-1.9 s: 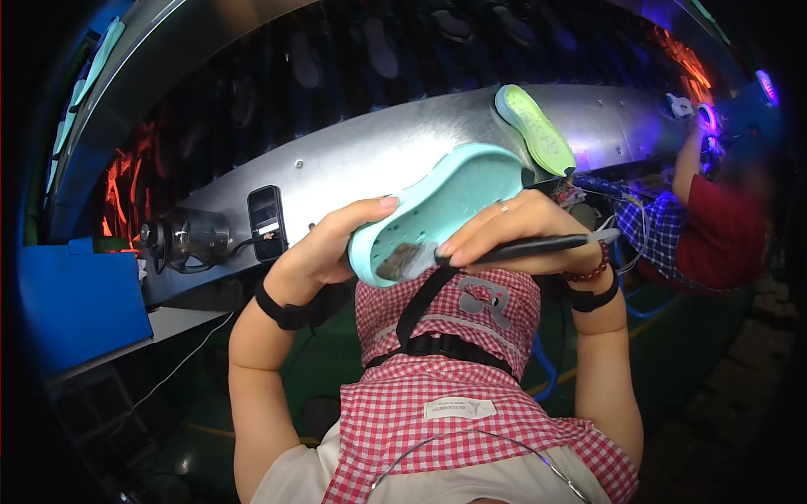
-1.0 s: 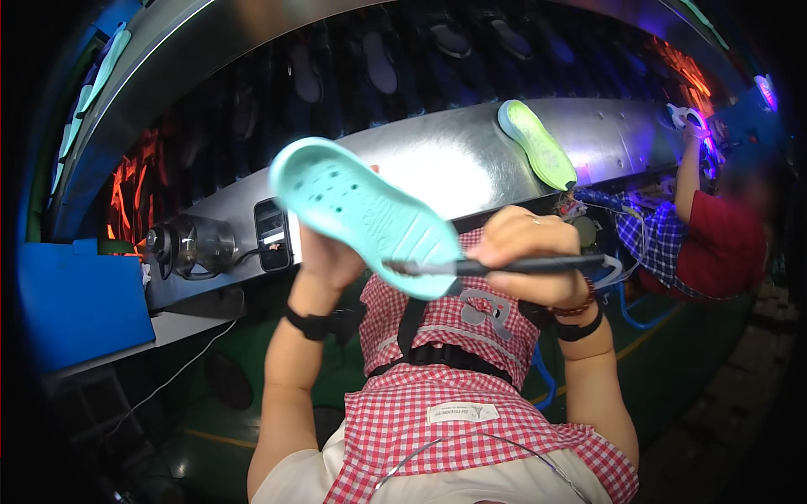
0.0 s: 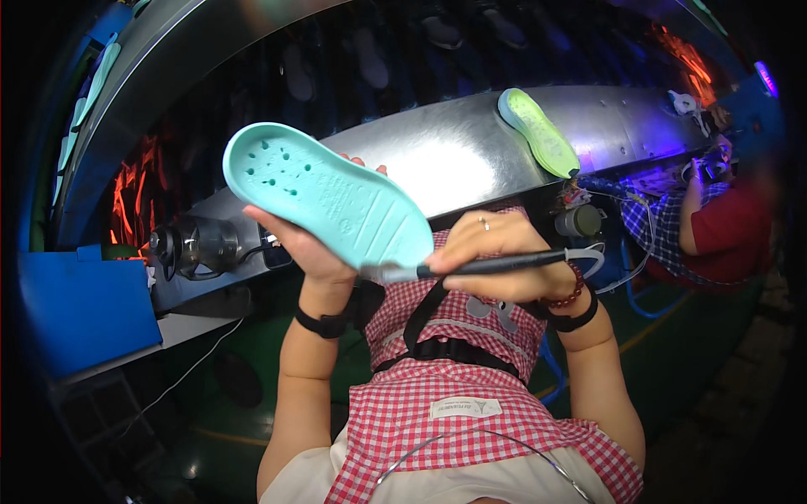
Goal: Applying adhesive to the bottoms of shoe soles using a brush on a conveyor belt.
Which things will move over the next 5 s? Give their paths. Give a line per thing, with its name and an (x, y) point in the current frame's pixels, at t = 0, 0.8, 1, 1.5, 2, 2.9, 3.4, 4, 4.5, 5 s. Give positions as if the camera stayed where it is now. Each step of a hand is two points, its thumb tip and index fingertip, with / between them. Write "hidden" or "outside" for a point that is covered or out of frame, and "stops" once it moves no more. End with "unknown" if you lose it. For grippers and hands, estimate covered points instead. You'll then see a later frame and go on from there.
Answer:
black-handled glue brush: (467, 266) (455, 254) (470, 244) (486, 261) (501, 262) (472, 195) (512, 155) (528, 146) (537, 156) (541, 173)
turquoise shoe sole: (330, 202) (355, 142) (368, 132) (441, 192) (431, 228) (409, 185) (106, 41) (113, 51) stops
left hand: (241, 213)/(314, 141) (296, 182)/(361, 136) (301, 178)/(362, 139) (390, 174)/(422, 176) (401, 210)/(421, 218) (373, 187)/(406, 175) (83, 98)/(110, 53) unknown
right hand: (453, 283)/(440, 267) (450, 268)/(435, 249) (459, 263)/(444, 243) (479, 282)/(460, 271) (501, 272)/(484, 265) (458, 194)/(454, 173) (534, 154)/(516, 139) (542, 148)/(532, 136) (548, 160)/(542, 150) (554, 176)/(545, 166)

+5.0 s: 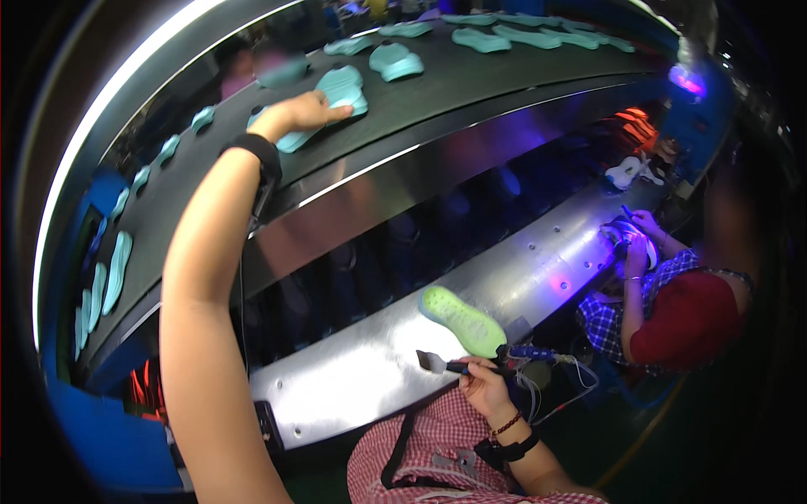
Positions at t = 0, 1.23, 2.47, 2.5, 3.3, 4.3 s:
black-handled glue brush: (459, 367) (362, 421) (350, 459) (354, 467) (356, 452) (367, 478)
turquoise shoe sole: (338, 94) (331, 431) (305, 433) (299, 433) (270, 419) (328, 458)
left hand: (353, 111)/(323, 104) (291, 417)/(334, 403) (257, 416)/(298, 397) (253, 417)/(293, 396) (225, 422)/(260, 388) (298, 445)/(332, 439)
right hand: (473, 365)/(462, 360) (366, 424)/(359, 413) (346, 467)/(335, 456) (348, 475)/(334, 465) (356, 461)/(347, 451) (373, 488)/(359, 482)

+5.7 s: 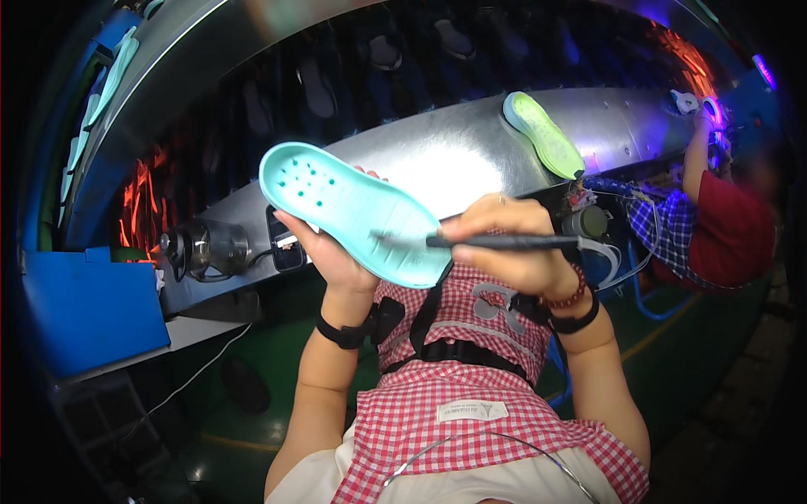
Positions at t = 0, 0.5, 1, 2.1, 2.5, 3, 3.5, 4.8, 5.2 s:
black-handled glue brush: (477, 241) (471, 259) (456, 255) (498, 266) (493, 264) (510, 226) (460, 225) (509, 199) (505, 199)
turquoise shoe sole: (356, 214) (331, 205) (351, 163) (447, 214) (436, 234) (413, 228) (417, 191) (136, 49) (136, 40)
left hand: (273, 217)/(335, 163) (241, 223)/(310, 154) (298, 217)/(359, 166) (397, 193)/(434, 198) (406, 218)/(430, 220) (373, 218)/(401, 221) (371, 201)/(406, 190) (95, 102)/(140, 48) outside
right hand: (458, 257)/(450, 233) (472, 277)/(460, 258) (450, 276)/(438, 255) (490, 292)/(470, 281) (500, 281)/(479, 275) (512, 241)/(493, 228) (454, 234)/(440, 223) (534, 197)/(518, 182) (513, 204)/(501, 186)

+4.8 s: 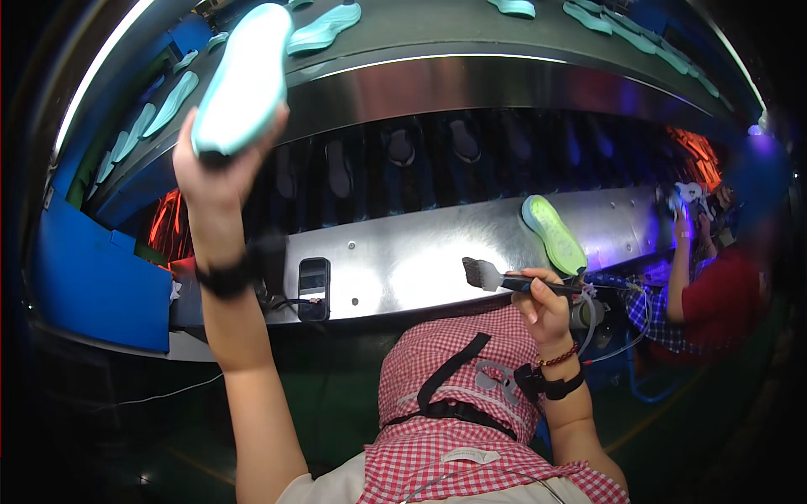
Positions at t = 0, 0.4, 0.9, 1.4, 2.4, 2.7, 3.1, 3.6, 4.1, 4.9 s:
black-handled glue brush: (517, 283) (514, 285) (497, 292) (477, 284) (474, 277) (476, 286) (476, 333) (477, 304) (482, 334) (489, 327)
turquoise shoe sole: (324, 28) (323, 28) (280, 83) (425, 307) (431, 305) (424, 296) (383, 274) (383, 251) (456, 268) (421, 305)
left hand: (195, 109)/(242, 82) (310, 52)/(288, 35) (272, 132)/(283, 114) (372, 281)/(434, 277) (380, 271)/(437, 266) (366, 268)/(423, 254) (319, 268)/(380, 235) (320, 259)/(376, 224) (403, 277)/(434, 264) (360, 288)/(400, 299)
right hand: (537, 283)/(525, 270) (520, 289)/(512, 274) (496, 304)/(495, 296) (476, 287)/(473, 277) (459, 288)/(454, 277) (464, 295)/(457, 280) (465, 346)/(456, 334) (472, 313)/(462, 299) (474, 352)/(461, 336) (485, 343)/(476, 328)

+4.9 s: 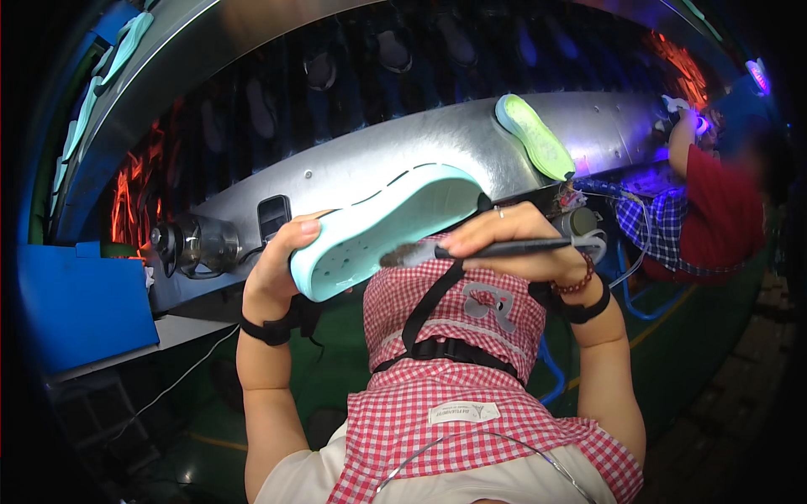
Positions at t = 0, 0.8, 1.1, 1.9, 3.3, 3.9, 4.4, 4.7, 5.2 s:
black-handled glue brush: (473, 249) (461, 267) (451, 250) (429, 232) (468, 273) (499, 231) (463, 209) (474, 203) (501, 188)
turquoise shoe sole: (385, 229) (351, 227) (329, 222) (325, 162) (422, 232) (397, 229) (415, 200) (397, 191) (132, 17)
left hand: (304, 223)/(358, 225) (276, 216)/(345, 172) (246, 231)/(306, 164) (272, 226)/(338, 163) (386, 210)/(416, 214) (367, 213)/(391, 207) (375, 205)/(408, 198) (359, 195)/(392, 182) (94, 75)/(134, 28)
right hand: (470, 270)/(456, 252) (444, 279)/(434, 262) (434, 272)/(423, 252) (442, 235)/(427, 222) (475, 291)/(453, 285) (494, 246)/(477, 232) (457, 216)/(445, 206) (455, 204)/(446, 188) (521, 185)/(503, 176)

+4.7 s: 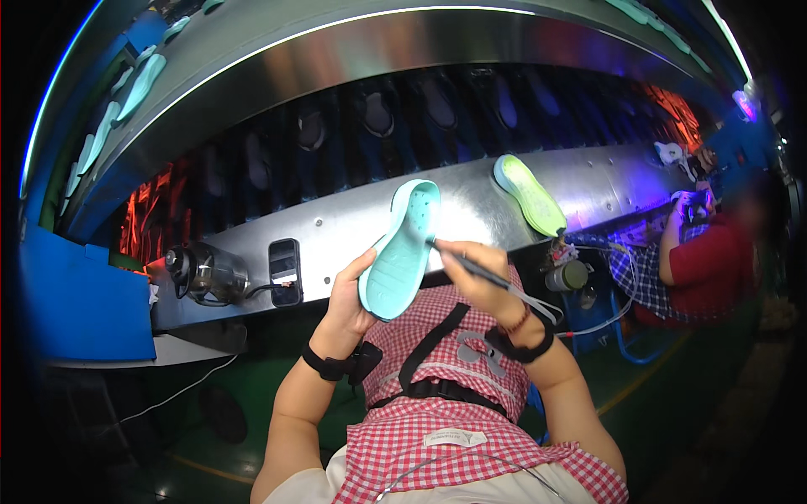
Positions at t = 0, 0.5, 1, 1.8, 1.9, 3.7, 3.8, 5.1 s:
black-handled glue brush: (467, 262) (491, 249) (511, 237) (521, 247) (521, 247) (461, 258) (457, 257) (455, 272)
turquoise shoe sole: (400, 249) (166, 42) hidden hidden hidden (171, 69) stops
turquoise shoe sole: hidden outside outside outside outside (409, 281) (413, 282) (366, 202)
left hand: (366, 251)/(396, 241) (133, 93)/(173, 58) outside outside outside (350, 248)/(412, 240) (354, 249)/(415, 238) (322, 242)/(377, 211)
right hand: (450, 263)/(443, 248) (509, 245)/(493, 238) (524, 237)/(512, 227) (520, 254)/(517, 239) (521, 253)/(518, 238) (447, 286)/(436, 268) (442, 275)/(432, 258) (461, 283)/(448, 266)

